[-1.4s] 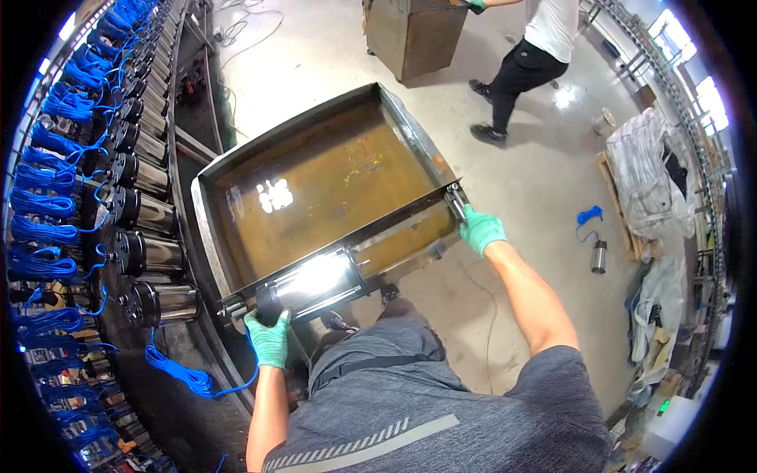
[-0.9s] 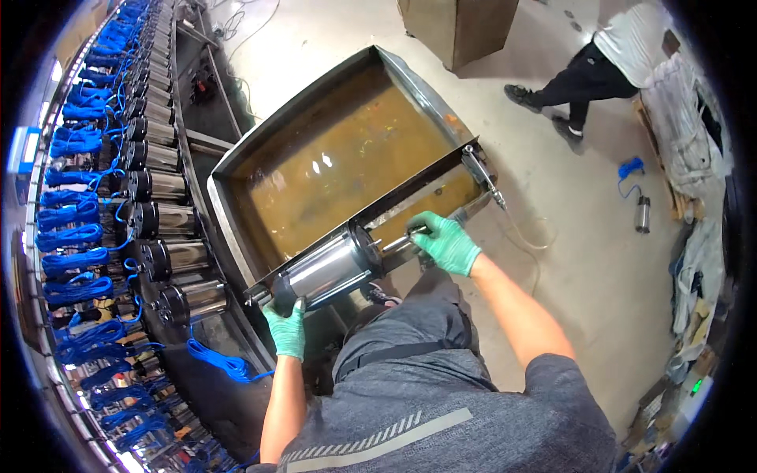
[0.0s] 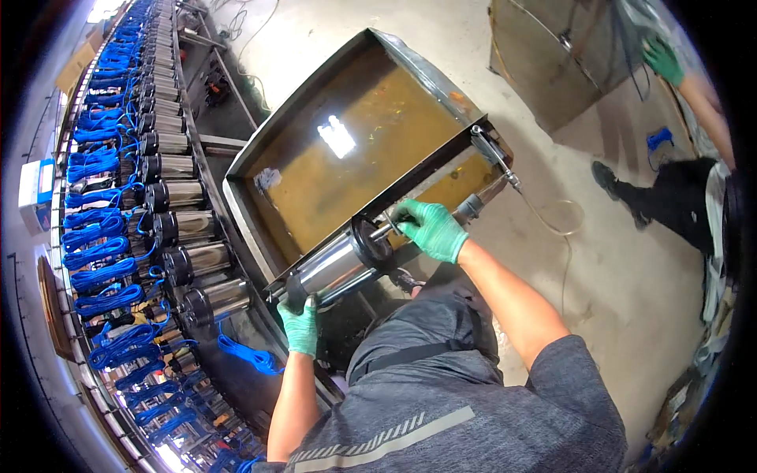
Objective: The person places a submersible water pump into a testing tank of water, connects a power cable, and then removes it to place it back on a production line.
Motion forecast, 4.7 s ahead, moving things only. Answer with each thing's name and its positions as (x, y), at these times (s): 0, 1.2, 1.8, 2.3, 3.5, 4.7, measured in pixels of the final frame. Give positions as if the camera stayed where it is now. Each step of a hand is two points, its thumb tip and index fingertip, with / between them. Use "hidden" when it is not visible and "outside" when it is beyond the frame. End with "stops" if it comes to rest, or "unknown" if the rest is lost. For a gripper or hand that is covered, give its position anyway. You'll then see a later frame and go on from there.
steel submersible pump with black cap: (337, 261) (341, 264) (340, 264) (340, 264) (348, 260) (353, 260)
metal T-handle socket wrench: (386, 228) (392, 221) (394, 222) (393, 224) (393, 221) (405, 217)
left hand: (311, 297)/(294, 293) (316, 294)/(298, 291) (320, 295)/(298, 291) (320, 295)/(298, 290) (329, 291)/(305, 287) (335, 287)/(311, 285)
right hand: (402, 226)/(394, 216) (397, 207)/(414, 222) (401, 208)/(411, 212) (401, 212)/(407, 208) (395, 214)/(396, 199) (405, 210)/(405, 212)

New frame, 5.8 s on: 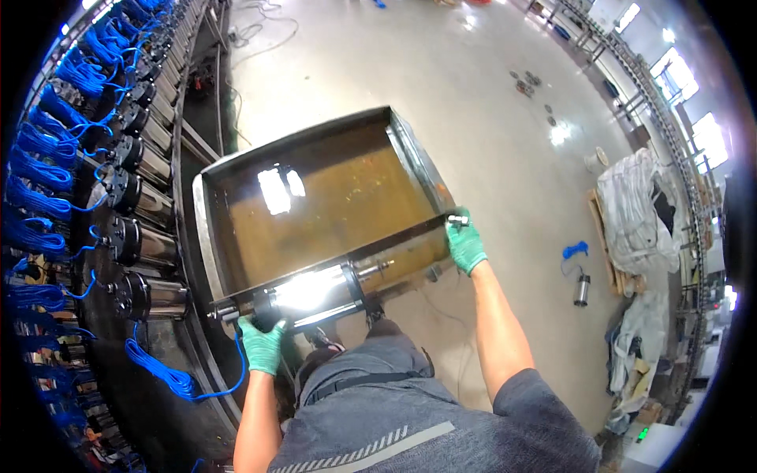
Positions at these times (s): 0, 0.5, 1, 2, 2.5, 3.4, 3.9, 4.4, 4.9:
pneumatic tool with air hose: (459, 231) (425, 276) (413, 283) (413, 278) (457, 229) (447, 240) stops
metal T-handle socket wrench: (225, 312) (225, 312) (225, 312) (225, 312) (225, 312) (232, 311) (247, 319) (252, 319) (258, 316)
left hand: (281, 323)/(256, 315) (276, 322)/(252, 316) (281, 325)/(253, 317) (281, 321)/(257, 312) (284, 322)/(258, 312) (228, 319)/(227, 306) (240, 317)/(243, 312) (245, 312)/(258, 311) (262, 325)/(257, 307)
right hand: (447, 223)/(454, 209) (409, 246)/(409, 249) (398, 254)/(398, 258) (399, 255)/(399, 255) (449, 218)/(459, 211) (347, 262)/(350, 253) (352, 258)/(353, 253) stops

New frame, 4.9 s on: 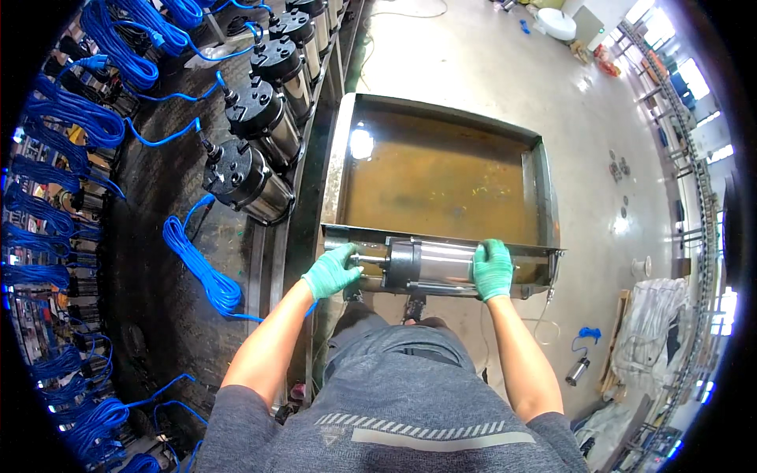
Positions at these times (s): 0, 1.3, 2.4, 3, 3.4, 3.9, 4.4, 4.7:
left hand: (361, 269)/(362, 249) (366, 269)/(360, 260) (362, 261)/(361, 258) (361, 270)/(366, 260) (349, 262)/(363, 249) (367, 251)/(364, 244) (361, 269)/(354, 260) (363, 267)/(361, 243)

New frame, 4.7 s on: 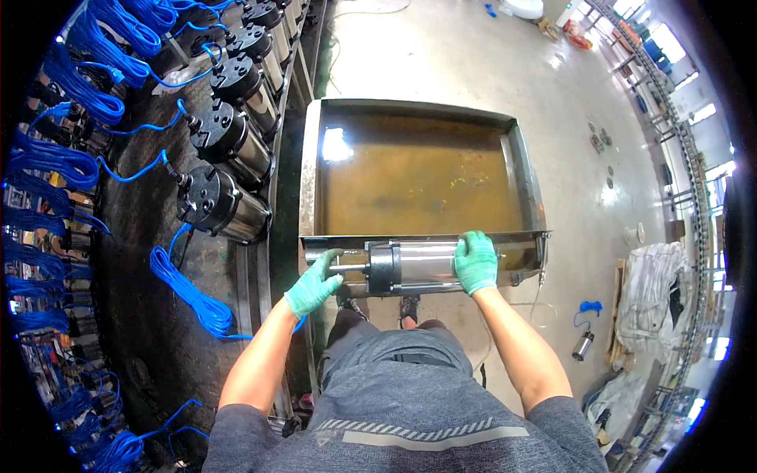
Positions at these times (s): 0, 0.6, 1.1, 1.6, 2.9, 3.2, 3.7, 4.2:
left hand: (345, 275)/(341, 251) (347, 276)/(349, 257) (344, 277)/(342, 252) (342, 266)/(350, 255) (346, 280)/(347, 267) stops

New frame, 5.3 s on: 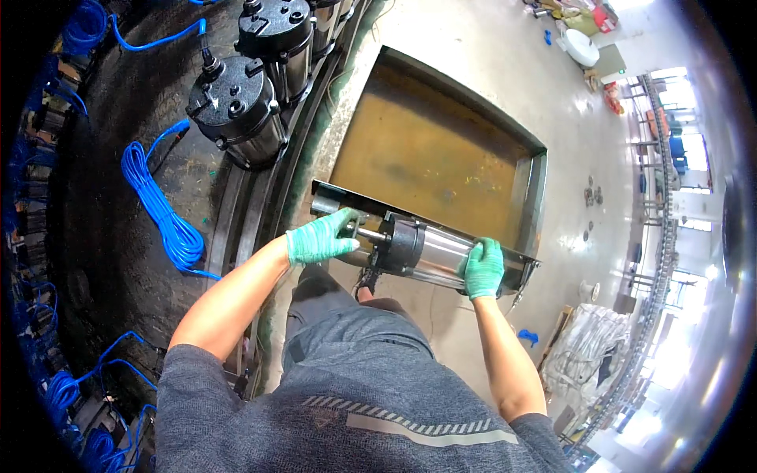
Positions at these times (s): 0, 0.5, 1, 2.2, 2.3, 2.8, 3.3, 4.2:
steel submersible pump with black cap: (433, 253) (433, 253) (433, 254) (433, 254) (432, 253) (438, 255) (438, 255) (464, 259)
metal T-handle socket wrench: (368, 233) (366, 234) (371, 235) (370, 234) (358, 231) (394, 264) (446, 268) (460, 255)
left hand: (359, 243)/(363, 216) (360, 241)/(364, 212) (369, 234)/(378, 216) (363, 223)/(371, 215) (352, 213)/(355, 202) (398, 270)/(396, 241) (333, 226)/(327, 211) (475, 271)/(454, 259)
right hand: (480, 245)/(479, 242) (480, 247)/(479, 244) (480, 247)/(479, 243) (480, 248)/(480, 244) (479, 247)/(479, 243) (428, 278)/(435, 243) (446, 276)/(451, 258) (457, 258)/(462, 258)

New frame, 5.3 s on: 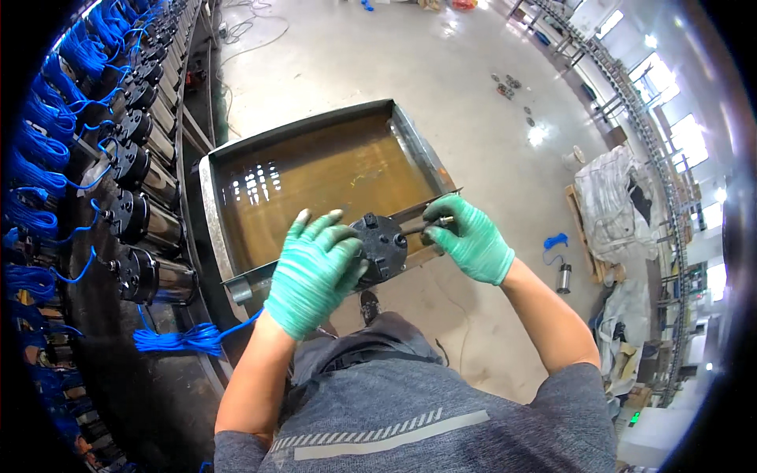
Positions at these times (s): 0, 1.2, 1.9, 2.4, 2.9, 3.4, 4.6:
metal T-handle socket wrench: (426, 227) (419, 231) (417, 229) (412, 222) (412, 223) (415, 221) (408, 217)
left hand: (358, 265)/(359, 243) (398, 267)/(415, 251) (404, 262)/(417, 248) (393, 247)/(402, 237) (384, 245)/(398, 232) (386, 246)/(400, 235) (391, 252)/(405, 236)
right hand: (432, 233)/(428, 216) (420, 235)/(422, 224) (425, 239)/(433, 232) (416, 232)/(425, 229) (412, 227)/(426, 229) (418, 223)/(430, 224) (418, 224)/(425, 218)

